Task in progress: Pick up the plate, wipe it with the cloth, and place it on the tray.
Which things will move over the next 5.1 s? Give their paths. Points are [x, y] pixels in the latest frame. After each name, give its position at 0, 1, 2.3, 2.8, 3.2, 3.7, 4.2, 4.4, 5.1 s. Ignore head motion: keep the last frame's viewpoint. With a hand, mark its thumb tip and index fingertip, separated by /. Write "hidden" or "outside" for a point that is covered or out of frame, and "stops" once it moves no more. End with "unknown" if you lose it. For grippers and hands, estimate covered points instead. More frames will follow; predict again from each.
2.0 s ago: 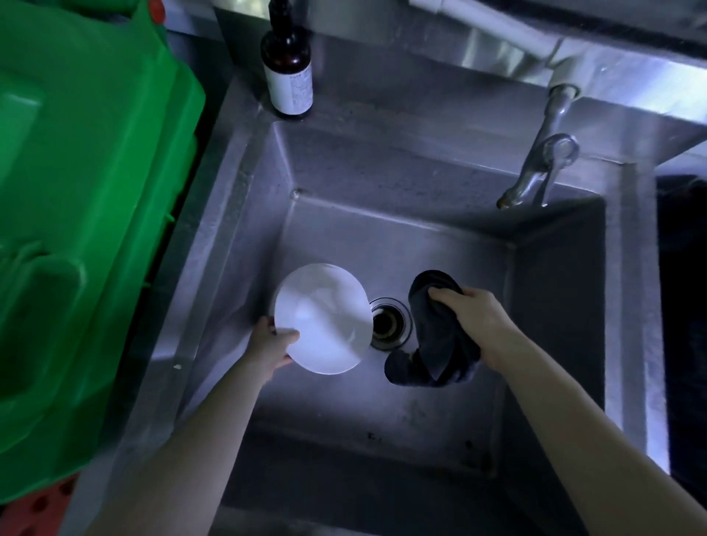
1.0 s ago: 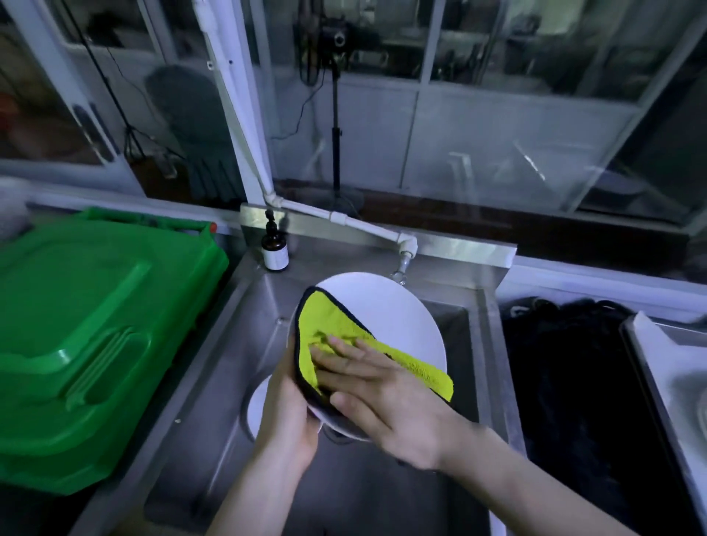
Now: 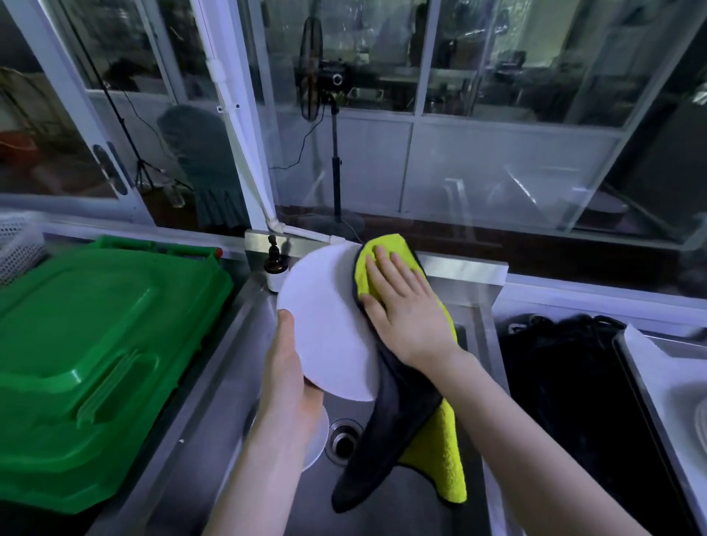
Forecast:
white plate: [348, 323] [351, 321] [346, 325] [352, 332] [362, 355] [370, 309] [365, 347] [348, 307] [351, 361]
yellow and dark grey cloth: [407, 376] [365, 358] [393, 389] [434, 355] [410, 389] [394, 406] [433, 350] [436, 405] [430, 373]
left hand: [289, 303]/[319, 299] [276, 298]/[317, 315] [291, 312]/[303, 304] [298, 312]/[306, 298] [323, 321]/[329, 311] [326, 316]/[315, 298] [325, 307]/[331, 290] [296, 295]/[296, 279] [317, 305]/[319, 291]
right hand: [367, 295]/[372, 257] [325, 392]/[305, 349] [396, 315]/[399, 302] [394, 292]/[393, 292] [394, 305]/[401, 312] [423, 305]/[413, 301] [379, 295]/[404, 298] [403, 313]/[399, 308] [387, 315]/[398, 322]

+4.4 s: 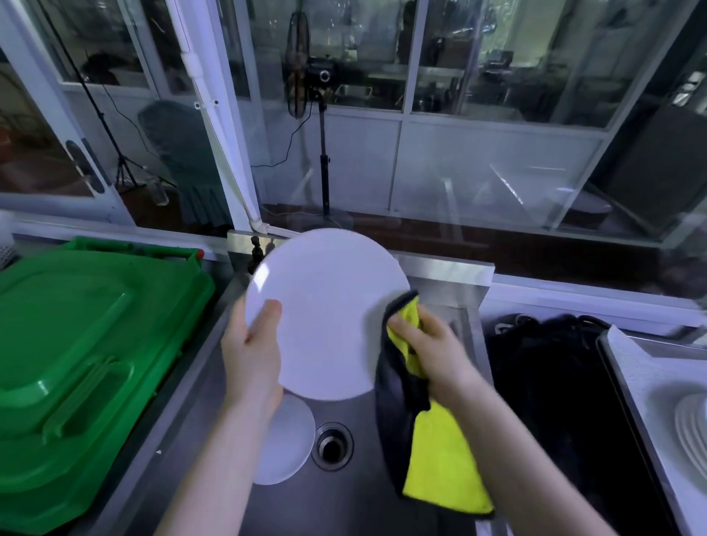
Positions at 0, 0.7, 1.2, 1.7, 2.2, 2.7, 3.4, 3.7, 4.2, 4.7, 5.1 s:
white plate: [329, 314] [332, 370] [342, 332] [327, 321] [334, 396] [351, 321] [358, 315] [348, 332] [340, 316] [333, 336] [351, 319]
yellow and dark grey cloth: [420, 414] [413, 382] [393, 383] [397, 405] [410, 385] [369, 406] [388, 394] [399, 378] [394, 384] [405, 361] [404, 378]
left hand: [274, 302]/[274, 286] [297, 312]/[299, 297] [296, 313]/[295, 299] [271, 306]/[274, 296] [341, 335]/[334, 322] [300, 319]/[294, 309] [316, 327]/[304, 309] [307, 315]/[304, 291] [277, 308]/[277, 291] [301, 291]/[308, 276] [295, 305]/[295, 291]
right hand: [386, 319]/[382, 315] [370, 322]/[381, 328] [392, 302]/[397, 307] [382, 336]/[373, 333] [356, 336]/[375, 341] [400, 323]/[393, 325] [409, 313]/[402, 316] [398, 296]/[403, 309] [393, 299]/[390, 310] [381, 297]/[393, 307] [404, 298]/[400, 311]

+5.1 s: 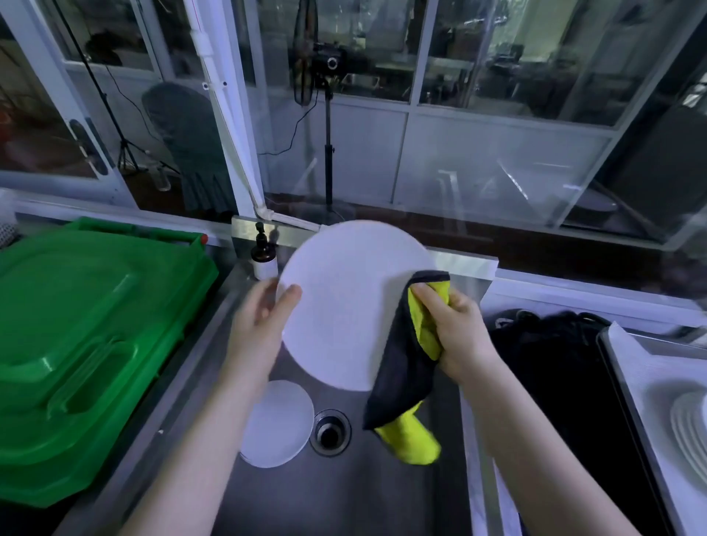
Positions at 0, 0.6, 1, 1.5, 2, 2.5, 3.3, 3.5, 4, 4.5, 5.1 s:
white plate: [358, 305] [331, 358] [344, 311] [326, 326] [323, 336] [324, 341] [302, 316] [297, 308] [316, 302] [327, 307] [339, 303]
yellow and dark grey cloth: [409, 365] [422, 366] [370, 388] [354, 386] [349, 351] [345, 363] [365, 346] [357, 356] [335, 354] [330, 363] [322, 377]
left hand: [304, 288]/[303, 275] [340, 306]/[328, 301] [325, 289]/[327, 297] [315, 310]/[323, 310] [316, 325]/[325, 306] [311, 326]/[323, 310] [251, 306]/[275, 289] [242, 301]/[269, 282] [276, 286]/[317, 292] [291, 290]/[328, 306] [320, 307]/[338, 300]
right hand: [410, 286]/[406, 298] [359, 311]/[382, 318] [385, 322]/[390, 334] [362, 335]/[346, 323] [346, 274]/[347, 232] [326, 309]/[327, 281] [361, 298]/[357, 260] [360, 341]/[367, 295] [302, 391]/[299, 338] [301, 387]/[293, 335] [309, 313]/[295, 263]

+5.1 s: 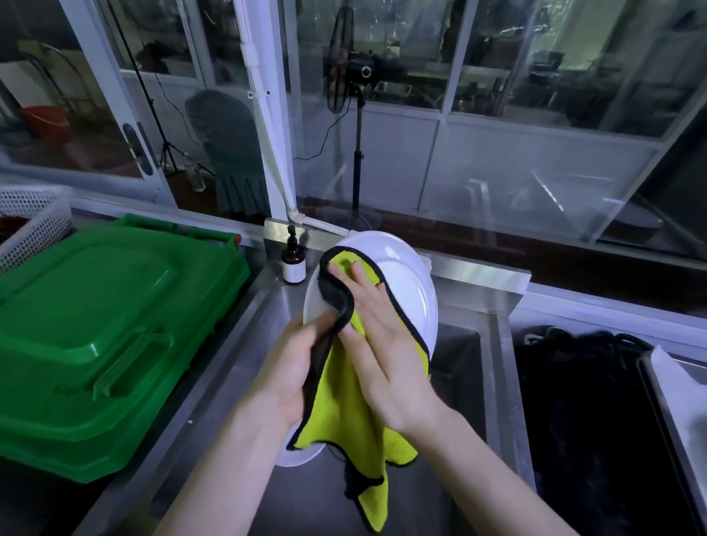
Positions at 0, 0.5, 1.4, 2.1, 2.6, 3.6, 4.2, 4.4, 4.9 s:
white plate: [372, 309] [353, 311] [352, 316] [353, 309] [438, 334] outside outside outside outside
yellow and dark grey cloth: [356, 381] [359, 383] [362, 368] [456, 457] [515, 442] outside outside outside outside
left hand: [355, 312]/[371, 306] [326, 304]/[350, 295] [324, 308]/[349, 298] [306, 288]/[332, 278] [400, 298]/[409, 306] outside outside outside outside
right hand: [346, 317]/[334, 268] [349, 354]/[349, 304] [339, 347]/[340, 296] [446, 389]/[442, 335] [526, 364]/[514, 327] outside outside outside outside

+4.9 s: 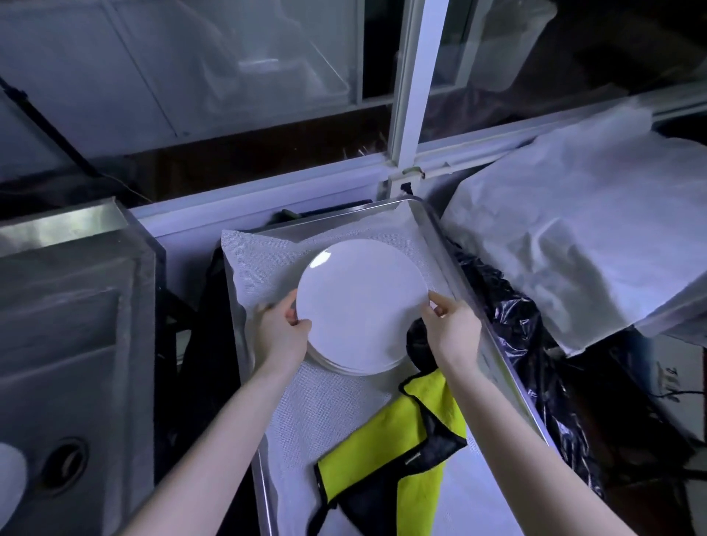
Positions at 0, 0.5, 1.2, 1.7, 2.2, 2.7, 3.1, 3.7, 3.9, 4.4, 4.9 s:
white plate: [362, 304] [361, 285] stops
white plate: [6, 484] [6, 484] [6, 484] [6, 484] [6, 484] [6, 484] outside outside outside outside outside
yellow and dark grey cloth: [400, 442] [394, 456] outside outside outside outside outside outside outside outside outside
left hand: [301, 325]/[304, 290] [300, 322]/[287, 295] outside outside outside outside outside outside outside outside outside
right hand: [432, 312]/[433, 322] [419, 301]/[414, 301] outside outside outside outside outside outside outside outside outside

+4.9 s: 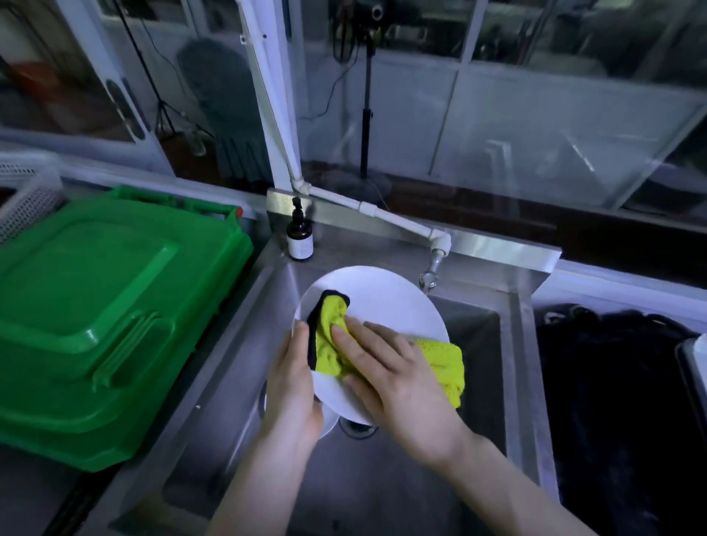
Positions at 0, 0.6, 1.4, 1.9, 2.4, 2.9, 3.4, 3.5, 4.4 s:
white plate: [372, 344] [380, 310] [386, 292] [406, 316] [425, 340] [406, 334] [396, 310] [393, 301] [411, 355]
yellow and dark grey cloth: [376, 351] [386, 331] [396, 355] [481, 321] [494, 334] [451, 349] [460, 325] [451, 331] [480, 376]
left hand: [311, 316]/[330, 317] [307, 282]/[341, 280] [312, 262]/[339, 269] [329, 287]/[368, 292] [356, 298]/[390, 301] [341, 308]/[369, 310] [326, 282]/[355, 274] [322, 277]/[351, 266] [367, 315]/[372, 310]
right hand: [348, 368]/[338, 327] [399, 351]/[378, 318] [406, 373]/[380, 345] [390, 341]/[353, 306] [430, 296]/[409, 267] [466, 370]/[426, 369] [443, 322]/[478, 270] [441, 331]/[451, 305] [469, 364]/[460, 346]

